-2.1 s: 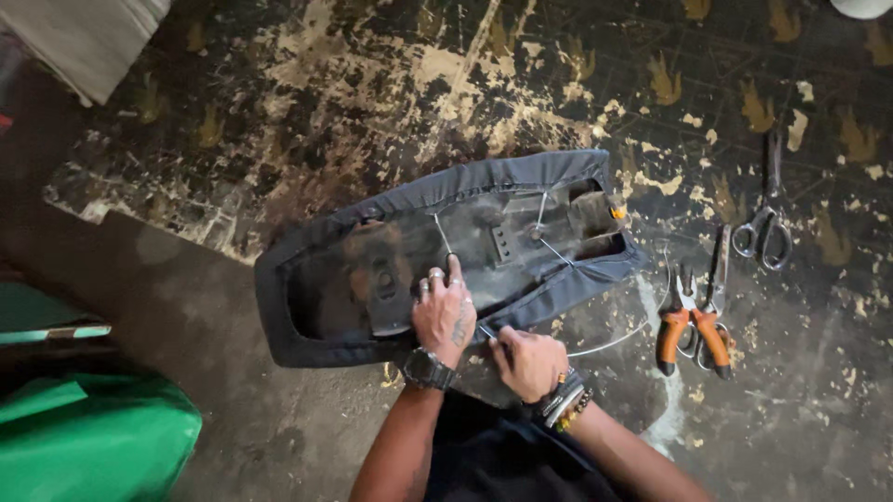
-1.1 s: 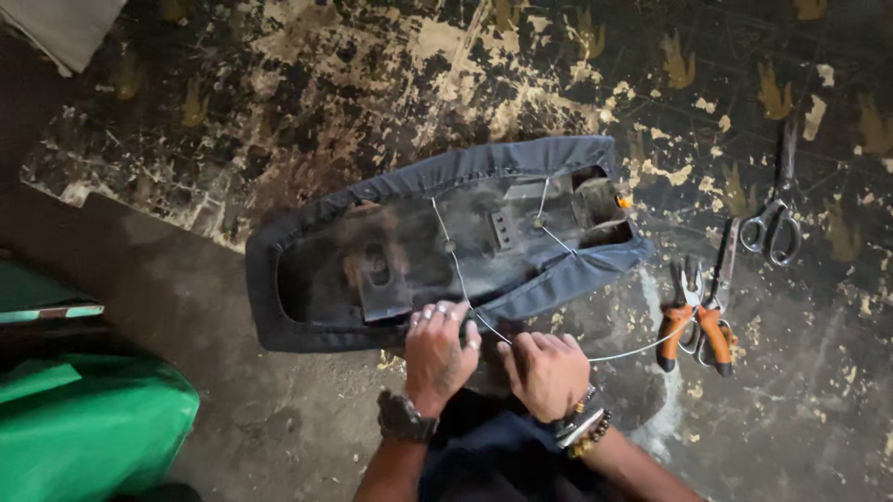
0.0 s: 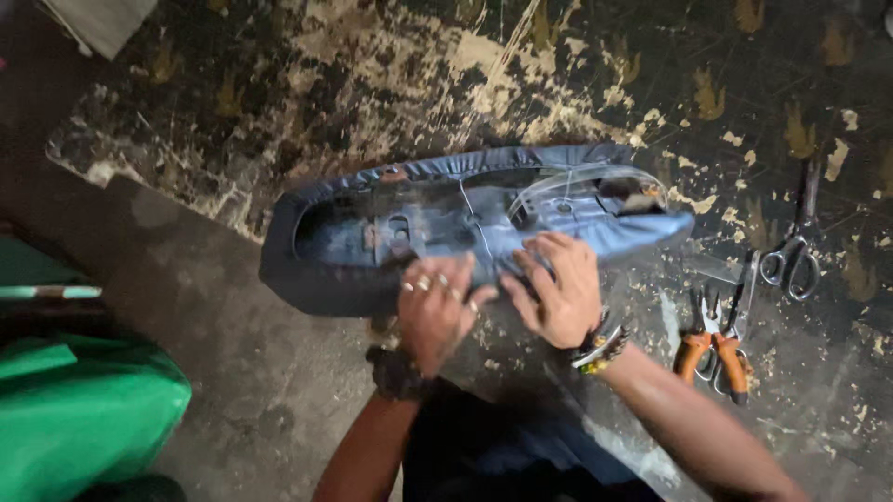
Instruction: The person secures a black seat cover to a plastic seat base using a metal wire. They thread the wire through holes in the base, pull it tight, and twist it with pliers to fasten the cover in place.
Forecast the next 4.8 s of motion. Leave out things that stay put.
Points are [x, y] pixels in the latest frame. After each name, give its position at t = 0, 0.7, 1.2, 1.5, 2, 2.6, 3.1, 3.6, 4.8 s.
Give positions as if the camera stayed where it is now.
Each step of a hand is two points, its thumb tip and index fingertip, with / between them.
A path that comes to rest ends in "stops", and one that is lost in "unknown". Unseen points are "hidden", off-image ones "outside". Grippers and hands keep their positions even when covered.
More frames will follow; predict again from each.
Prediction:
motorcycle seat with black cover: [467, 230] [479, 162] [483, 146] [489, 150] [493, 142] [486, 152] [486, 152] [487, 154] [510, 190]
long metal wire: [586, 170] [617, 47] [597, 30] [616, 15] [610, 28] [610, 27] [610, 26] [580, 13] [646, 100]
left hand: [493, 294]/[466, 260] [437, 164]/[414, 119] [434, 123]/[414, 104] [438, 123]/[418, 125] [444, 150]/[408, 103] [453, 135]/[408, 86] [441, 123]/[420, 100] [432, 115]/[428, 100] [487, 163]/[470, 162]
right hand: [502, 277]/[514, 249] [439, 228]/[446, 120] [431, 207]/[443, 93] [420, 195]/[454, 106] [420, 98]/[473, 109] [418, 65]/[470, 109] [421, 70]/[451, 92] [409, 115]/[455, 93] [489, 169]/[520, 123]

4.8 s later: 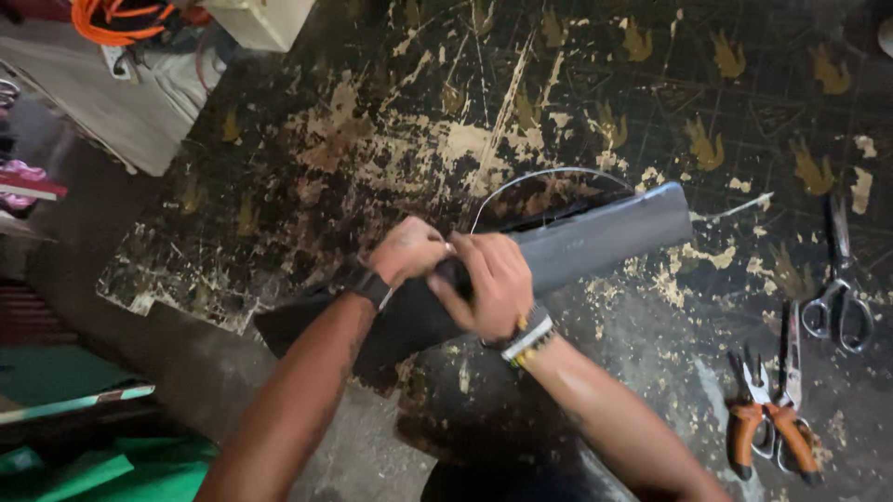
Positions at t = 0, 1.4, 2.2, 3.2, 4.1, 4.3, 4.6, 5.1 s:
motorcycle seat with black cover: [477, 279] [507, 287] [505, 299] [507, 306] [486, 309] [476, 307] [471, 321] [468, 322]
long metal wire: [600, 173] [600, 173] [600, 173] [600, 173] [600, 173] [600, 173] [600, 173] [586, 192]
left hand: [456, 249]/[442, 249] [470, 255]/[465, 264] [475, 296]/[454, 310] [465, 293]/[456, 302] [470, 312]/[472, 308] [482, 335]/[477, 304] [493, 376]/[483, 322] [498, 363]/[486, 327]
right hand: [436, 278]/[455, 233] [430, 303]/[466, 249] [447, 316]/[481, 284] [413, 298]/[431, 290] [446, 314]/[479, 315] [471, 327]/[492, 339] [501, 368]/[504, 373] [519, 312]/[510, 325]

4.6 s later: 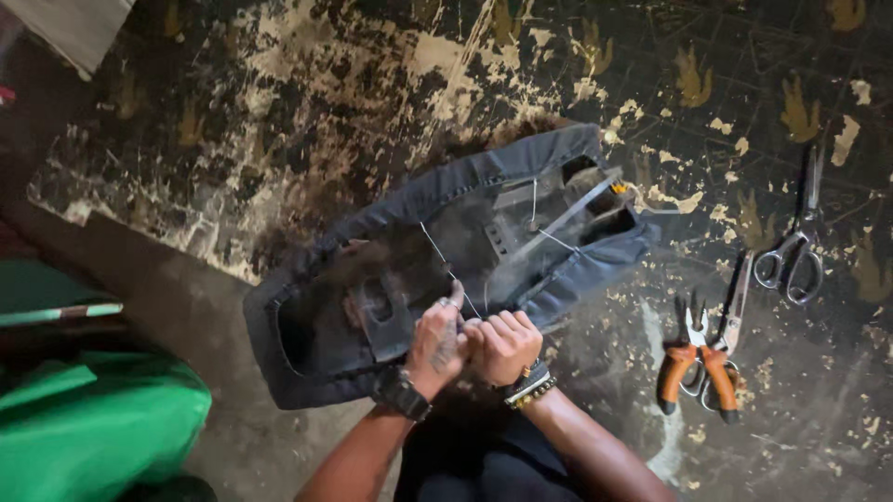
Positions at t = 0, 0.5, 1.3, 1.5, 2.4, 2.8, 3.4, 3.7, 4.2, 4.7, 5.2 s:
long metal wire: [579, 206] [576, 146] [439, 156] [411, 156] [423, 161] [422, 159] [458, 143] [466, 138] [474, 134] [484, 129] [486, 130]
orange-handled pliers: [696, 354] [696, 354] [696, 354] [696, 354] [729, 316] [557, 297] [497, 293] [499, 286] [507, 282] [526, 276] [541, 275]
left hand: [465, 331]/[457, 277] [470, 320]/[460, 283] [481, 325]/[473, 314] [477, 322]/[470, 313] [463, 285]/[446, 270] [460, 291]/[444, 274] [457, 289]/[446, 270] [457, 288]/[445, 270] [457, 292]/[447, 275] stops
right hand: [472, 327]/[475, 331] [494, 273]/[485, 284] [421, 231]/[434, 259] [402, 227]/[412, 247] [725, 328]/[740, 316] [596, 303]/[565, 279] [536, 289]/[496, 269] [534, 284]/[505, 244] [525, 279]/[523, 244] [567, 280]/[528, 264] [565, 280]/[541, 262]

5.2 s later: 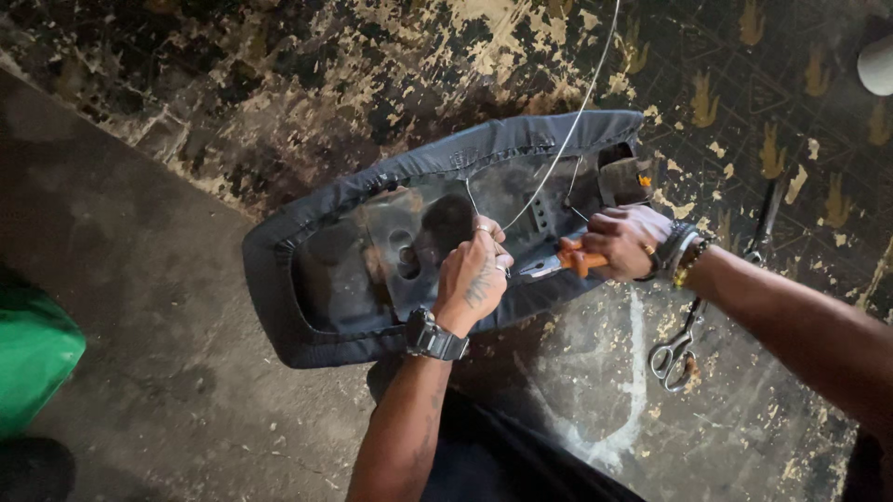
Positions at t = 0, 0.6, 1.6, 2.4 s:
motorcycle seat with black cover: [446, 237] [446, 237] [446, 237] [484, 214]
long metal wire: [586, 103] [583, 110] [600, 462] [500, 468]
orange-handled pliers: [572, 257] [605, 256] [660, 351] [660, 351]
left hand: [504, 254]/[496, 234] [502, 250]/[504, 239] [522, 385]/[542, 368] [397, 314]/[394, 296]
right hand: [589, 267]/[571, 245] [624, 278]/[620, 277] [539, 377]/[530, 371] [452, 338]/[440, 363]

